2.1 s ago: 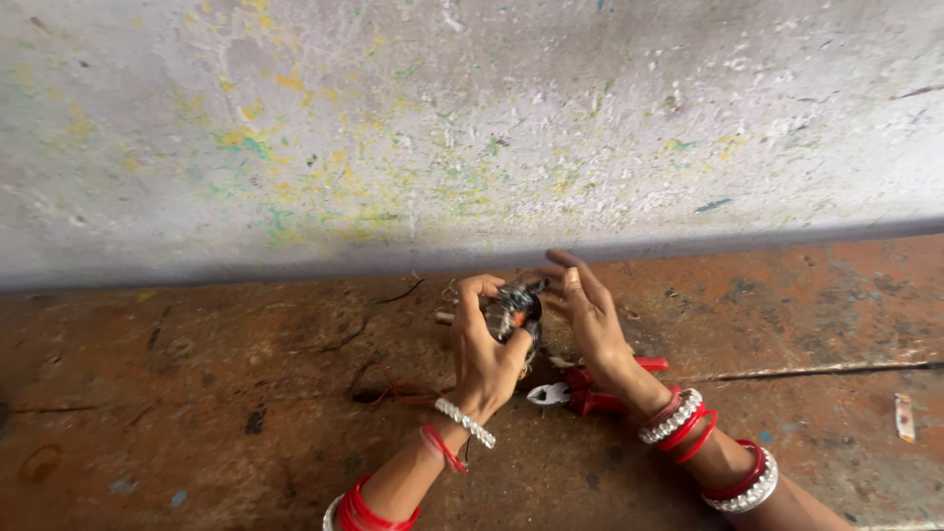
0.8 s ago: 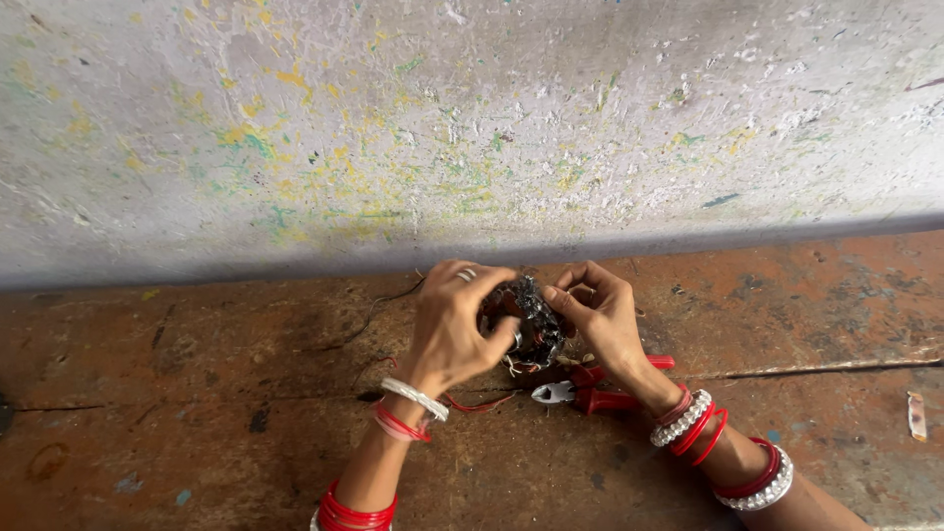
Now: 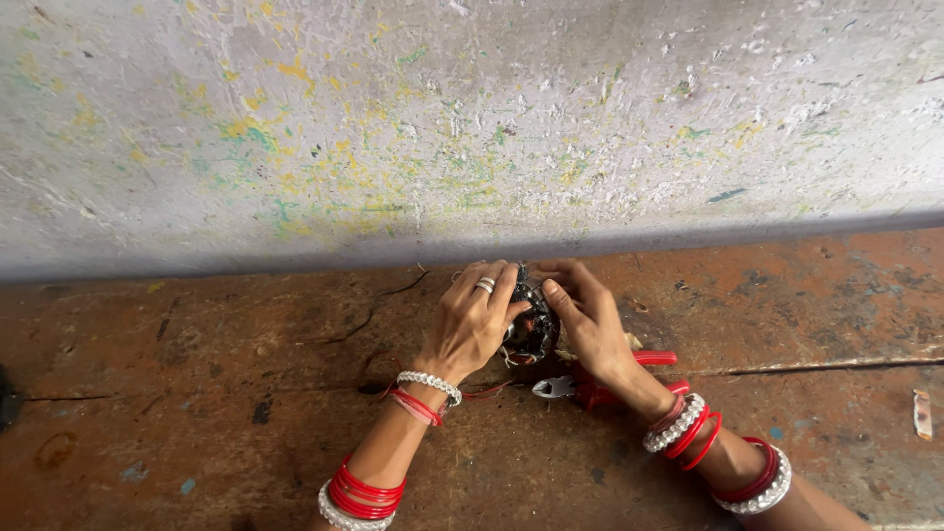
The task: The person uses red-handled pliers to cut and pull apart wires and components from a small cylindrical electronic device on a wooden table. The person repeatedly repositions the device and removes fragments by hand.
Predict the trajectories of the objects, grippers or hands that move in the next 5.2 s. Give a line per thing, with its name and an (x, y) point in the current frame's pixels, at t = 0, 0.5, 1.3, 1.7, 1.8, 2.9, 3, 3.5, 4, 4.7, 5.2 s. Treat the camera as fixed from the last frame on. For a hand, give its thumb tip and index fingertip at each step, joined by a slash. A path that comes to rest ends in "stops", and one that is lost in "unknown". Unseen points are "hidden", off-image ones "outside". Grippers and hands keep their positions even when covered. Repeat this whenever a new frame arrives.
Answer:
small cylindrical electric motor: (525, 317) (524, 316) (523, 316) (524, 316) (521, 319) (522, 320) (517, 319) (518, 320) (507, 326) (497, 324) (491, 308)
red-handled pliers: (588, 388) (588, 388) (588, 388) (588, 388) (588, 388) (588, 388) (588, 388) (586, 383) (597, 383) (578, 382) (562, 363)
left hand: (529, 301)/(512, 266) (515, 280)/(511, 271) (523, 290)/(509, 269) (510, 283)/(510, 273) (502, 285)/(509, 276) (526, 299)/(502, 281) (517, 294)/(501, 279) (511, 292)/(512, 285) (498, 279)/(476, 312) (470, 276)/(455, 306) (471, 281)/(467, 301)
right hand: (548, 286)/(540, 273) (547, 289)/(532, 275) (546, 287)/(531, 273) (547, 286)/(530, 274) (549, 288)/(531, 275) (586, 280)/(580, 249) (600, 332)/(587, 291) (631, 411)/(580, 350) (638, 402)/(605, 347) (584, 386)/(577, 404) (563, 374)/(575, 397)

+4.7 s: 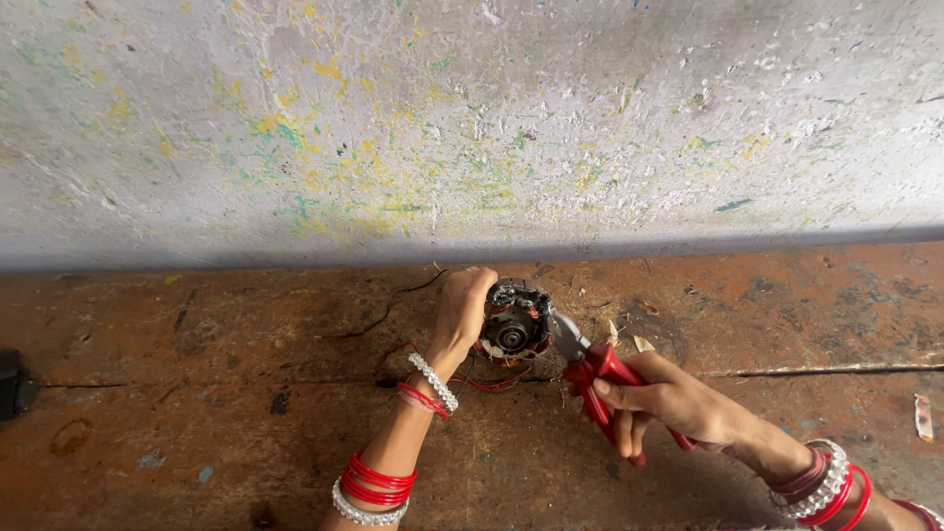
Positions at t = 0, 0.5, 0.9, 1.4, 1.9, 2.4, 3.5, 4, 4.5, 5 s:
small cylindrical electric motor: (515, 320) (512, 304) (500, 292) (504, 299) (509, 302) (512, 304) (510, 302) (517, 311) (525, 303) (532, 304)
red-handled pliers: (600, 375) (584, 357) (575, 347) (573, 350) (572, 360) (580, 366) stops
left hand: (490, 273)/(474, 302) (493, 277)/(488, 297) (484, 275)/(479, 287) (497, 282)/(487, 290) (504, 286)/(492, 293) (504, 289)/(495, 300) (476, 258)/(480, 294) (492, 268)/(483, 308) (541, 288)/(507, 255) (537, 281)/(517, 268)
right hand: (605, 380)/(595, 398) (584, 368)/(593, 392) (575, 354)/(583, 373) (574, 357)/(579, 372) (579, 363)/(583, 378) (572, 382)/(577, 393) (577, 398)/(590, 352) (539, 324)/(537, 284) (546, 296)/(544, 269) (540, 300)/(548, 277)

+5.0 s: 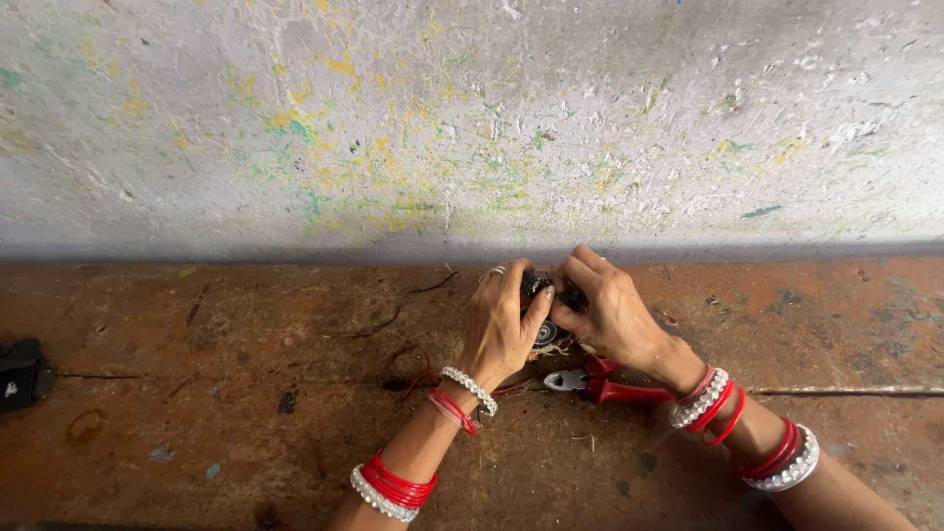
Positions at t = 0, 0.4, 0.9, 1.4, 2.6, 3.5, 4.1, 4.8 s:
left hand: (551, 288)/(531, 273) (544, 285)/(533, 277) (553, 286)/(533, 274) (541, 292)/(529, 278) (557, 305)/(542, 277) (554, 289)/(539, 269) (574, 326)/(543, 261) (556, 301)/(532, 276)
right hand: (554, 307)/(563, 284) (551, 318)/(572, 277) (569, 289)/(571, 272) (594, 269)/(564, 270) (583, 305)/(564, 268) (573, 305)/(557, 268) (588, 281)/(573, 255) (650, 409)/(590, 351)

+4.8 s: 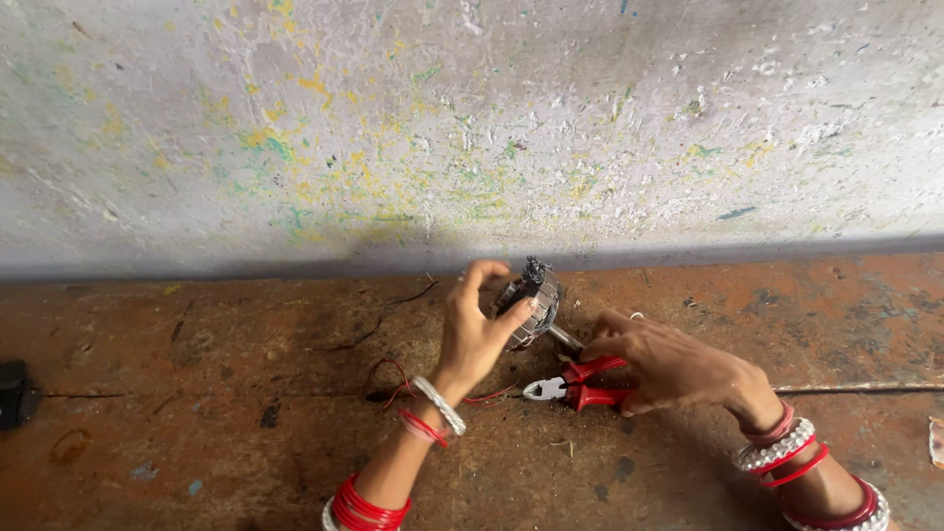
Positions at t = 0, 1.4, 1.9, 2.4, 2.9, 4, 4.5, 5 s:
small cylindrical electric motor: (528, 308) (501, 304) (517, 309) (508, 307) (519, 327) (528, 333) (528, 350) (527, 349)
red-handled pliers: (581, 385) (612, 307) (613, 298) (606, 296) (608, 300) (613, 314) (618, 328) (624, 348)
left hand: (533, 307)/(512, 282) (509, 294)/(502, 281) (528, 301)/(510, 282) (499, 280)/(500, 277) (515, 293)/(516, 290) (538, 298)/(525, 289) (538, 315)/(529, 311) (533, 309)/(528, 310)
right hand: (629, 413)/(571, 356) (624, 317)/(609, 266) (623, 313)/(618, 247) (610, 299)/(603, 243) (624, 301)/(610, 241) (615, 313)/(618, 299) (641, 344)/(631, 338) (644, 370)/(614, 343)

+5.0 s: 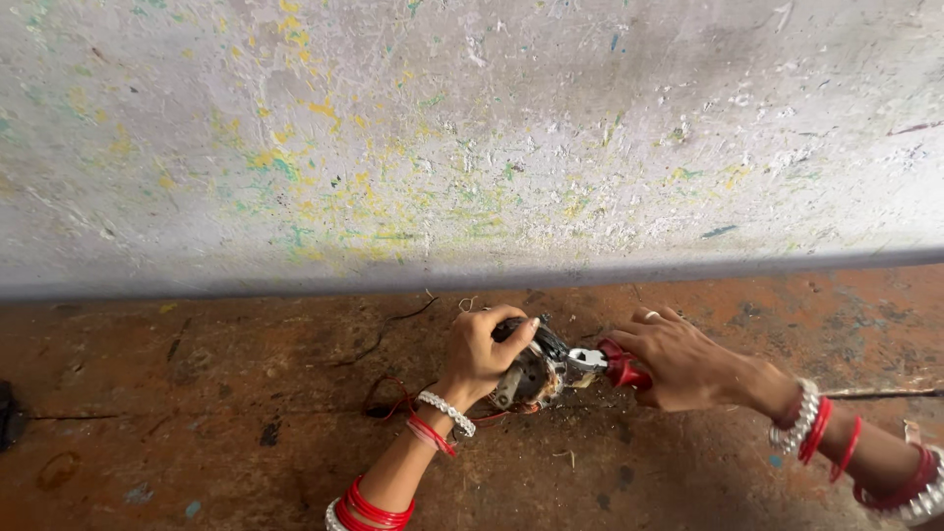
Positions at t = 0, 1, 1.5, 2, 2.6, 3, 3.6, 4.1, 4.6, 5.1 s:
small cylindrical electric motor: (527, 367) (528, 365) (530, 370) (512, 354) (515, 353) (521, 357) (521, 357) (522, 361) (518, 349) (519, 348)
red-handled pliers: (619, 364) (641, 348) (640, 344) (605, 341) (604, 329) (584, 314) (597, 309) (589, 313) (607, 311) (610, 323)
left hand: (533, 328)/(526, 329) (529, 325)/(523, 323) (527, 333)/(522, 331) (492, 314)/(497, 311) (486, 310)/(496, 307) (496, 321)/(497, 320) (494, 320)/(489, 321) (504, 321)/(496, 320) (517, 324)/(501, 316) (514, 314)/(507, 310)
right hand: (640, 385)/(610, 360) (682, 352)/(655, 319) (655, 355)/(657, 339) (633, 359)/(623, 315) (611, 363)/(622, 334) (612, 336)/(601, 296) (619, 337)/(605, 278) (605, 345)/(591, 283) (609, 319)/(614, 303) (629, 342)/(618, 285)

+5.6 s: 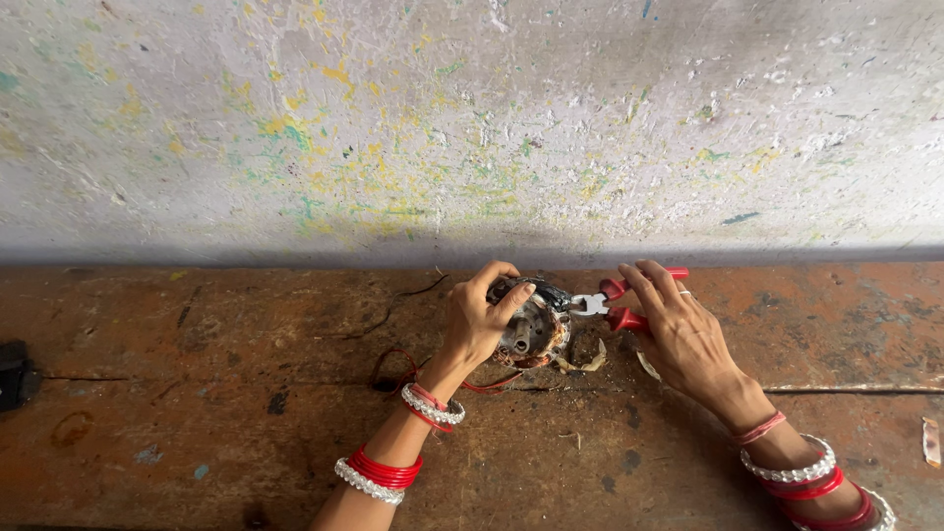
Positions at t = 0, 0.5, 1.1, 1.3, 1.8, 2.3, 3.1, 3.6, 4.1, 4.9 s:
red-handled pliers: (619, 302) (616, 301) (622, 322) (628, 324) (628, 326) (629, 334) (619, 311) (620, 318) (639, 342) (619, 318)
left hand: (530, 288)/(520, 284) (531, 292)/(515, 285) (544, 297)/(532, 292) (549, 295)/(538, 291) (545, 293)/(537, 293) (544, 294)/(539, 292) (534, 276)/(528, 284) (537, 285)/(530, 291) (544, 299)/(540, 294) (535, 279)/(524, 288)
right hand: (631, 328)/(631, 263) (647, 316)/(634, 255) (629, 314)/(637, 289) (624, 325)/(637, 306) (663, 350)/(636, 339) (649, 359)/(639, 352) (635, 315)/(635, 276) (630, 319)/(628, 309) (674, 373)/(636, 347) (640, 321)/(635, 297)

